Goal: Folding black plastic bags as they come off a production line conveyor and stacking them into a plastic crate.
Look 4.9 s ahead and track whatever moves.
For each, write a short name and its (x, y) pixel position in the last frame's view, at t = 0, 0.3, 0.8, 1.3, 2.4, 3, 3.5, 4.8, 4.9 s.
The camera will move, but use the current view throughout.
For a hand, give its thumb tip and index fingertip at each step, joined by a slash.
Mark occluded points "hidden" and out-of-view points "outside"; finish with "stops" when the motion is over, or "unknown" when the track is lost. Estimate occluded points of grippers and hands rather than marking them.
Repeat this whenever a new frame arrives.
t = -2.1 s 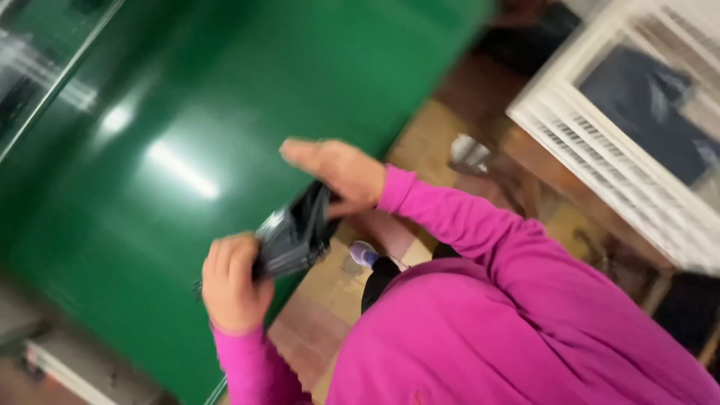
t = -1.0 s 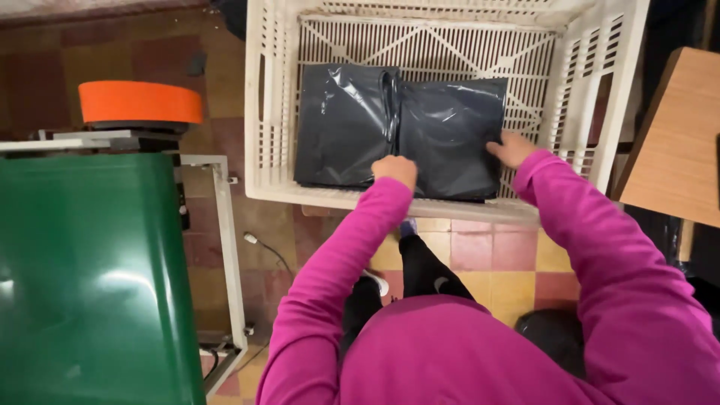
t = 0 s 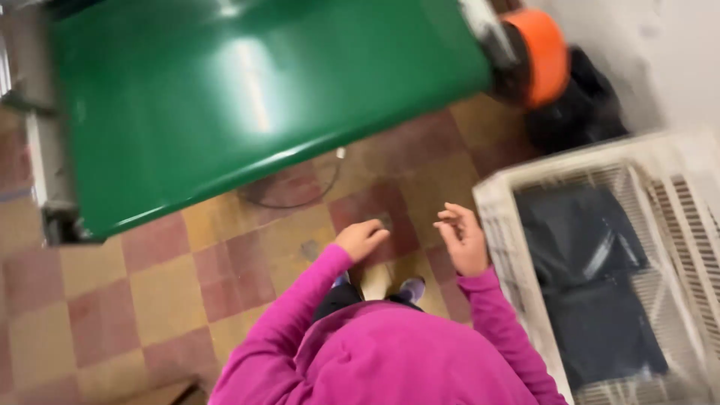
narrow black plastic bags: hidden (86, 79) (86, 79) (87, 40) (208, 25) (209, 37) (200, 33) (259, 86) (274, 90)
wide black plastic bags: hidden (254, 14) (254, 14) (351, 9) (427, 28) stops
left hand: (386, 233)/(383, 232) (280, 221)/(291, 227) (232, 220)/(252, 213) (177, 203)/(181, 192) (198, 145)/(192, 151) (166, 62)/(160, 65) (201, 53)/(214, 55) (230, 72)/(243, 94) (225, 79)/(239, 97)
right hand: (443, 226)/(448, 206) (399, 177)/(411, 164) (413, 138)/(412, 143) (415, 81)/(421, 69) (319, 80)/(325, 65) outside outside (271, 120)/(268, 113) (299, 108)/(302, 116)

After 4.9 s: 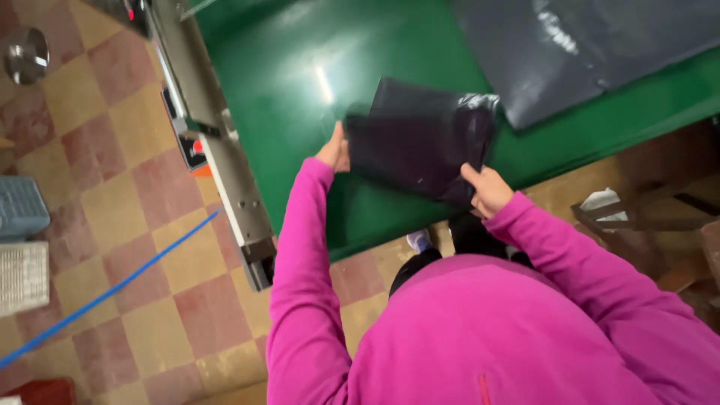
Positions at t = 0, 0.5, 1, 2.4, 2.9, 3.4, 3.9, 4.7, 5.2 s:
narrow black plastic bags: (419, 144) (349, 171) (349, 157) (349, 157) (349, 157) (349, 157) (349, 157) (349, 157) (430, 131)
wide black plastic bags: (579, 51) (579, 51) (518, 18) outside outside outside (623, 24) (636, 50) (426, 113)
left hand: (342, 125)/(364, 148) (416, 175)/(397, 173) (461, 128)/(442, 110) outside outside (507, 80)/(483, 45) (595, 35)/(568, 63) (569, 108)/(559, 102) (374, 111)/(356, 122)
right hand: (462, 174)/(458, 177) (648, 85)/(688, 58) (662, 82)/(664, 64) outside outside (670, 28)/(652, 15) (604, 123)/(589, 103) (620, 81)/(614, 63) (473, 125)/(472, 98)

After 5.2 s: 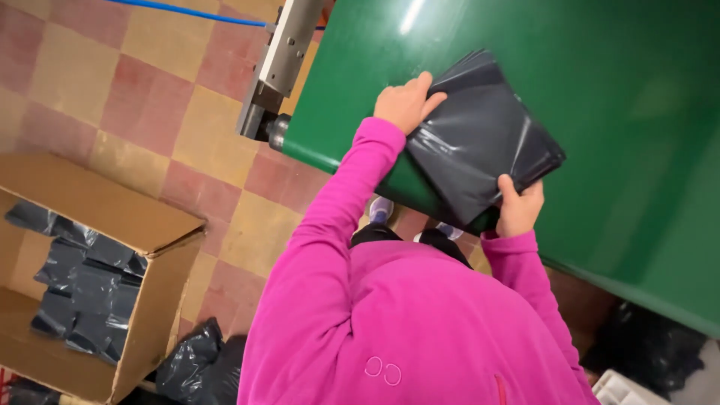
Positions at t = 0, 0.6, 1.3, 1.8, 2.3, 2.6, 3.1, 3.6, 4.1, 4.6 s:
narrow black plastic bags: (467, 152) (472, 167) hidden hidden hidden hidden hidden hidden hidden hidden
wide black plastic bags: (481, 135) (488, 163) outside outside outside outside outside hidden hidden hidden
narrow black plastic bags: hidden hidden hidden hidden hidden hidden (637, 140) (637, 140) (639, 13) outside
wide black plastic bags: hidden hidden hidden hidden hidden hidden outside outside (719, 124) (695, 66)
left hand: (444, 94)/(421, 88) (461, 131)/(476, 109) outside outside outside outside (397, 180)/(409, 191) (382, 154)/(403, 153) (372, 158)/(382, 140) outside
right hand: (499, 178)/(517, 159) (506, 186)/(580, 157) outside outside outside outside (593, 261)/(587, 249) (634, 235)/(612, 218) outside outside

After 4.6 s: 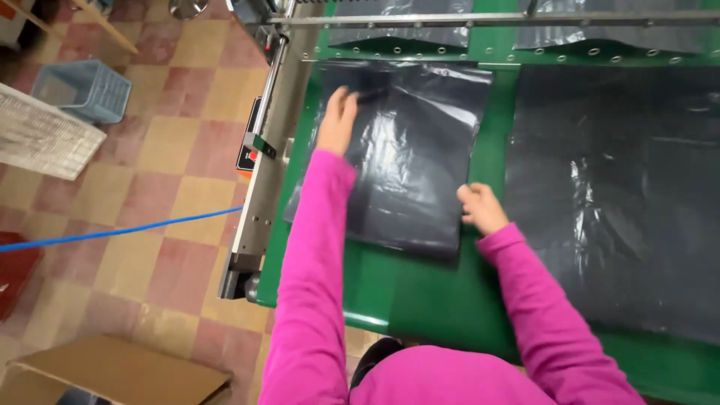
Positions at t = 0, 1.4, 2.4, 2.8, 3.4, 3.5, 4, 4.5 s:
narrow black plastic bags: (394, 155) (413, 177) (422, 243) (448, 270) (392, 245) (371, 226) (369, 191) (369, 191)
wide black plastic bags: (619, 197) (619, 197) (619, 197) (619, 197) (619, 197) (619, 197) (530, 202) (533, 210)
left hand: (353, 101)/(346, 89) (347, 169)/(334, 159) (351, 300)/(353, 270) (412, 289)/(410, 284) (377, 222)/(364, 206) (428, 244)/(417, 227) (491, 152)/(494, 126) (524, 89)/(530, 75)
right hand: (465, 190)/(469, 186) (466, 133)/(475, 114) (484, 302)/(480, 292) (415, 338)/(403, 314) (619, 297)/(631, 295) (671, 291)/(709, 286) (639, 298)/(629, 297) (675, 198)/(680, 194)

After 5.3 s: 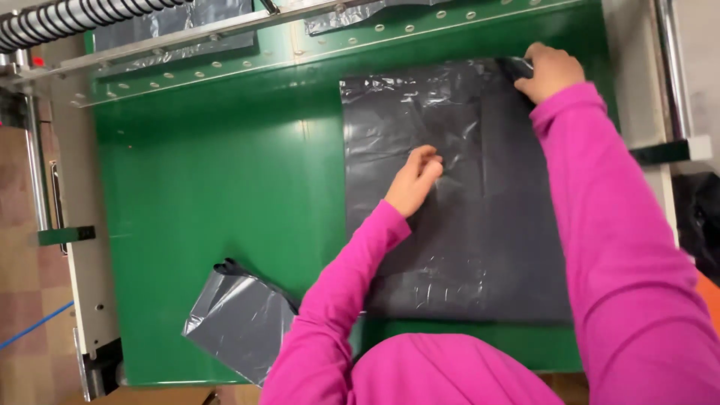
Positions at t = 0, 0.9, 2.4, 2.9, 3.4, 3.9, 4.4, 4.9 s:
narrow black plastic bags: (238, 321) (238, 321) (305, 356) (290, 382) hidden hidden hidden hidden
wide black plastic bags: (461, 191) (485, 242) (353, 278) (321, 336) outside outside outside outside
left hand: (441, 170)/(434, 149) (418, 349)/(415, 341) (259, 321)/(236, 308) (259, 360)/(247, 339) outside outside outside outside
right hand: (517, 90)/(530, 66) (446, 373)/(443, 343) (341, 365)/(354, 338) (320, 383)/(335, 346) outside outside outside outside

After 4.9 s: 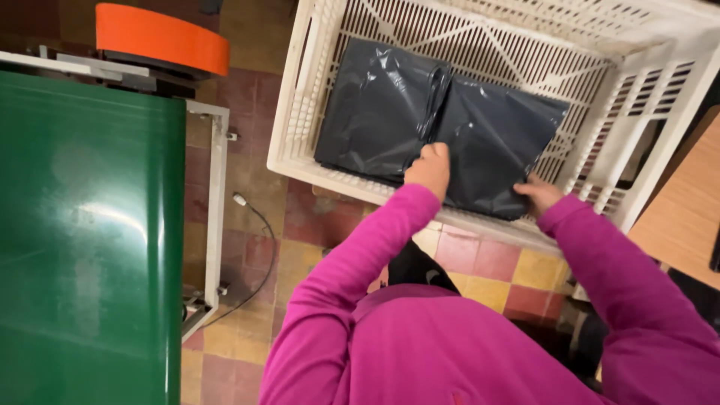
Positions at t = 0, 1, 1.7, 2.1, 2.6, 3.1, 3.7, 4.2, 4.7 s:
wide black plastic bags: (495, 146) (438, 202) hidden hidden hidden hidden hidden hidden hidden
wide black plastic bags: hidden hidden (151, 41) (111, 34) (59, 25) stops
left hand: (437, 159)/(433, 153) (263, 269)/(269, 260) outside/(132, 385) outside outside outside outside outside outside
right hand: (515, 184)/(510, 170) (337, 227)/(324, 223) (147, 211)/(156, 198) unknown

